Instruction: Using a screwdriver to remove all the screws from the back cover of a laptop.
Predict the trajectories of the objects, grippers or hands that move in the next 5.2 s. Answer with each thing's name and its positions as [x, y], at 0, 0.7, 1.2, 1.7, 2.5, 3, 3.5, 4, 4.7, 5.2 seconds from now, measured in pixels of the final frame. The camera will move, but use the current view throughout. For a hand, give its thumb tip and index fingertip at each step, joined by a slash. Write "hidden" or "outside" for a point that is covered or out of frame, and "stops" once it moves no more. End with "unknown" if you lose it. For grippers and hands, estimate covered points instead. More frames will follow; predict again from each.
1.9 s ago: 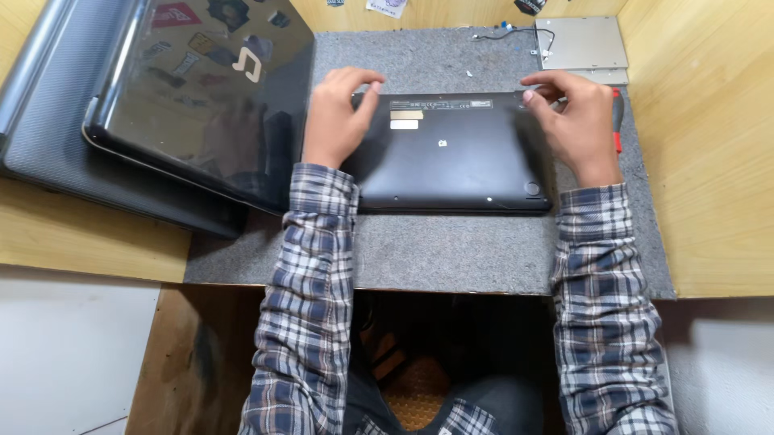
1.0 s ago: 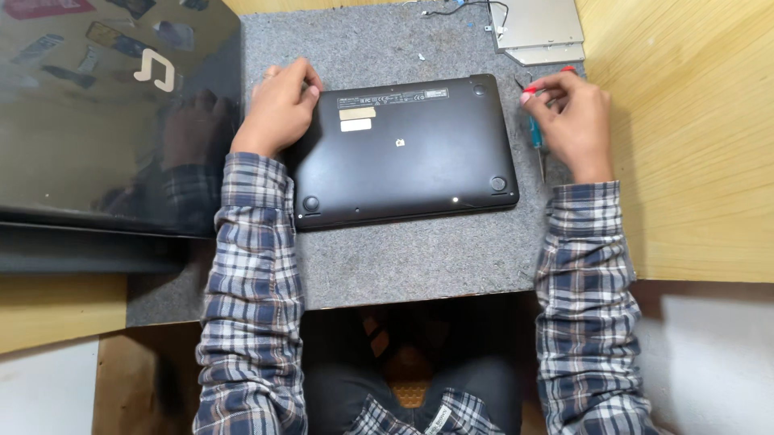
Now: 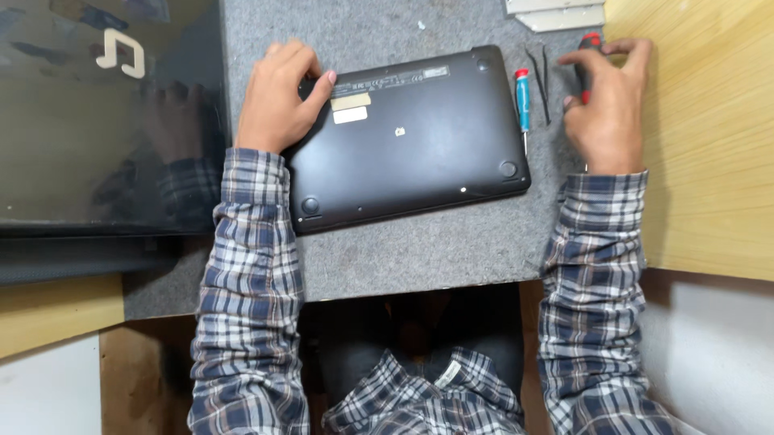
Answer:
red and black screwdriver: [587, 92] [571, 94] [561, 113] [608, 105] [597, 111] [609, 115] [631, 93] [649, 110] [681, 109] [678, 89]
left hand: [331, 80]/[310, 94] [356, 92]/[335, 95] [509, 72]/[463, 81] [622, 60]/[588, 80] [621, 83]/[610, 46] [632, 100]/[641, 64] [646, 88]/[683, 33] [703, 114]/[673, 75] [695, 114]/[659, 97] [630, 101]/[675, 77]
right hand: [577, 106]/[562, 69] [591, 65]/[612, 46] [577, 77]/[602, 18] [588, 86]/[602, 30] [593, 107]/[626, 23] [601, 119]/[636, 22] [583, 116]/[614, 111] [565, 134]/[588, 149] [608, 142]/[593, 146] [603, 123]/[587, 146]

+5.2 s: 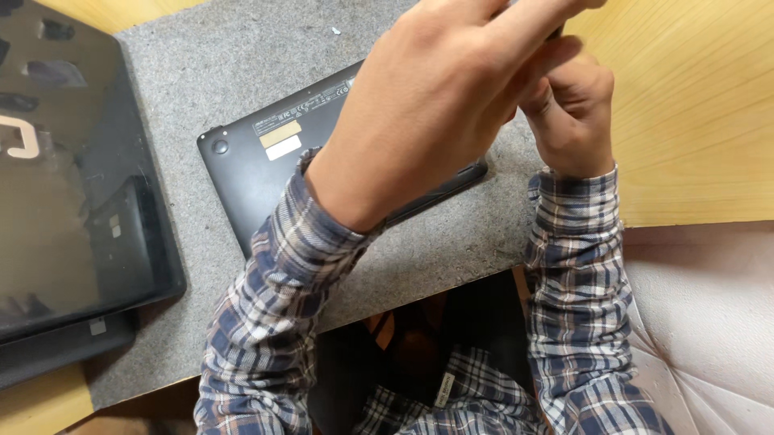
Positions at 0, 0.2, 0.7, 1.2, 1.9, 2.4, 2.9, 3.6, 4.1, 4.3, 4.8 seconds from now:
red and black screwdriver: [553, 36] [553, 40] [554, 51] [553, 34] [527, 92] [556, 75] [567, 52] [527, 79] [515, 91] [503, 62] [539, 92]
left hand: [538, 60]/[573, 23] [631, 46]/[600, 46] [627, 76]/[575, 55] [583, 43]/[599, 13] [573, 72]/[566, 35] [627, 55]/[560, 62] [599, 59]/[558, 51] [608, 101]/[571, 59] unknown
right hand: [528, 89]/[525, 116] [605, 107]/[569, 116] [545, 96]/[528, 104] [523, 103]/[512, 123] [520, 124]/[510, 112] [524, 87]/[534, 97] [533, 104]/[527, 99] [522, 109]/[510, 122] [529, 115]/[504, 102] [488, 123]/[507, 118] [536, 113]/[531, 134]

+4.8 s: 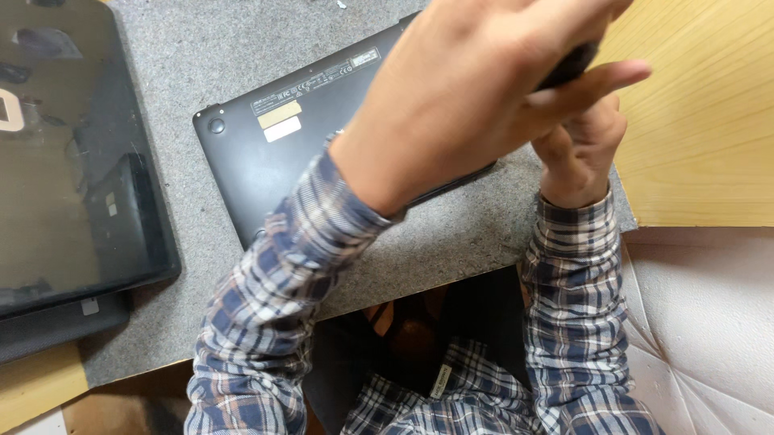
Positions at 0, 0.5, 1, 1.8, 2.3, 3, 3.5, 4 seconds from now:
red and black screwdriver: [562, 73] [565, 68] [568, 63] [583, 58] [588, 51] [588, 64] [462, 85] [461, 91]
left hand: [637, 88]/[615, 15] [636, 60]/[650, 7] [657, 85]/[586, 35] [665, 108]/outside [689, 96]/outside [628, 119]/[645, 3] [494, 112]/[482, 62] [469, 125]/[486, 67]
right hand: [557, 96]/[549, 120] [541, 117]/[546, 98] [533, 117]/[634, 73] [528, 104]/[541, 124] [517, 117]/[548, 94] [511, 118]/[595, 76] [450, 152]/[451, 148] [460, 142]/[446, 128]

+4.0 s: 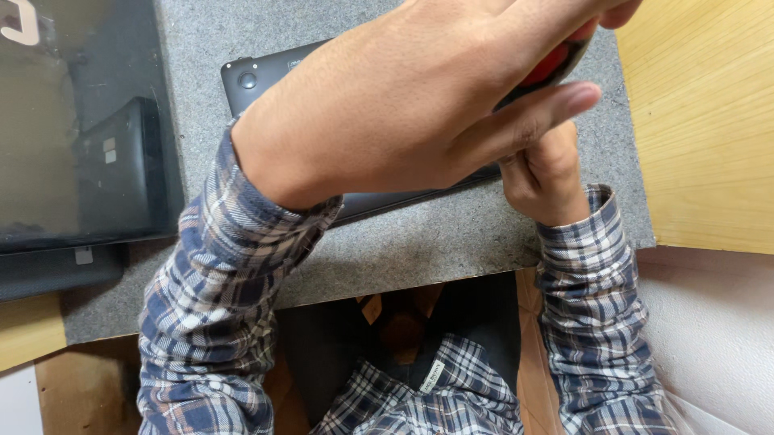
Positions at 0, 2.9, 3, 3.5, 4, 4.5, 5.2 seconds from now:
red and black screwdriver: [538, 75] [514, 73] [519, 86] [529, 67] [565, 81] [554, 85] [552, 102]
left hand: [581, 104]/[616, 41] [547, 47]/[516, 30] [536, 48]/[526, 21] [626, 80]/[543, 10] [659, 85]/outside [624, 66]/[599, 10] [685, 152]/outside
right hand: [504, 134]/[495, 117] [512, 115]/[485, 63] [516, 120]/[512, 69] [499, 135]/[515, 99] [494, 152]/[506, 107] [517, 149]/[555, 62] [516, 120]/[517, 144]

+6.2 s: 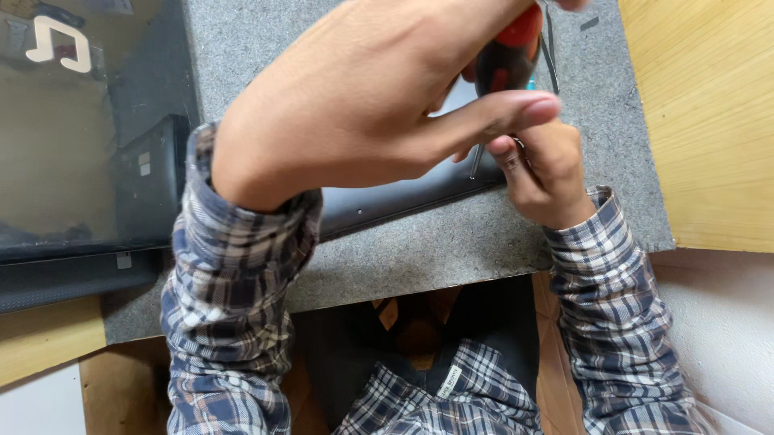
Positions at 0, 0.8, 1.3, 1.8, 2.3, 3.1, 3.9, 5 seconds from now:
red and black screwdriver: [502, 80] [551, 99] [251, 155] [269, 153] [299, 144] [314, 159] [305, 143] [324, 160]
left hand: [542, 104]/[549, 35] [622, 131]/[659, 38] [283, 129]/[192, 72] [289, 152]/[230, 86] [299, 162]/[288, 88] [307, 174]/[306, 118] [318, 142]/[279, 108] [345, 190]/[324, 146]
right hand: [500, 152]/[476, 139] [515, 152]/[489, 141] [464, 141]/[443, 116] [310, 206]/[321, 191] [331, 197]/[320, 181] [343, 196]/[327, 219] [341, 183]/[312, 189] [337, 212]/[341, 192]

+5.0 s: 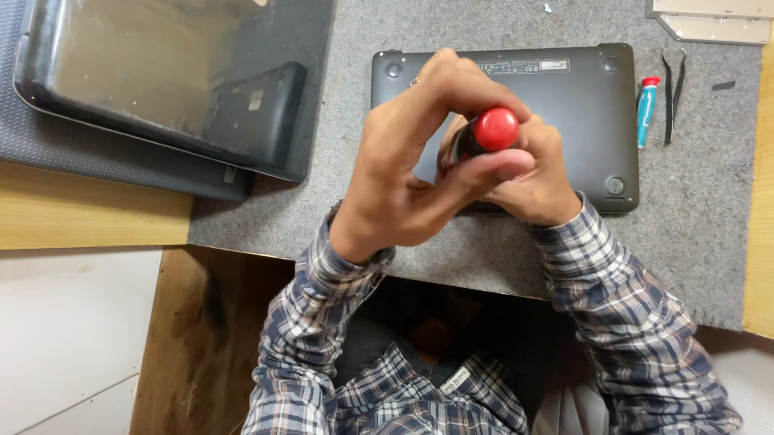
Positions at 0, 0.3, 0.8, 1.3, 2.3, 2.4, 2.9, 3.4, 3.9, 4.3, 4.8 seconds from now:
red and black screwdriver: [481, 138] [471, 134] [459, 126] [458, 128] [457, 131] [454, 132] [448, 145] [242, 165] [266, 154] [312, 161] [329, 142]
left hand: [529, 168]/[516, 125] [483, 152]/[515, 88] [471, 138]/[501, 66] [478, 159]/[501, 86] [449, 151]/[499, 82] [472, 165]/[476, 95] [467, 179]/[465, 118] [211, 162]/[228, 124] [249, 145]/[261, 115] [344, 176]/[335, 104] [372, 135]/[347, 97]
right hand: [462, 188]/[458, 172] [465, 176]/[448, 187] [448, 175]/[439, 166] [456, 177]/[440, 151] [466, 171]/[455, 178] [469, 173]/[471, 187] [468, 186]/[427, 186] [406, 190]/[394, 172] [406, 198]/[391, 178] [405, 198]/[391, 172] [404, 183]/[401, 166]

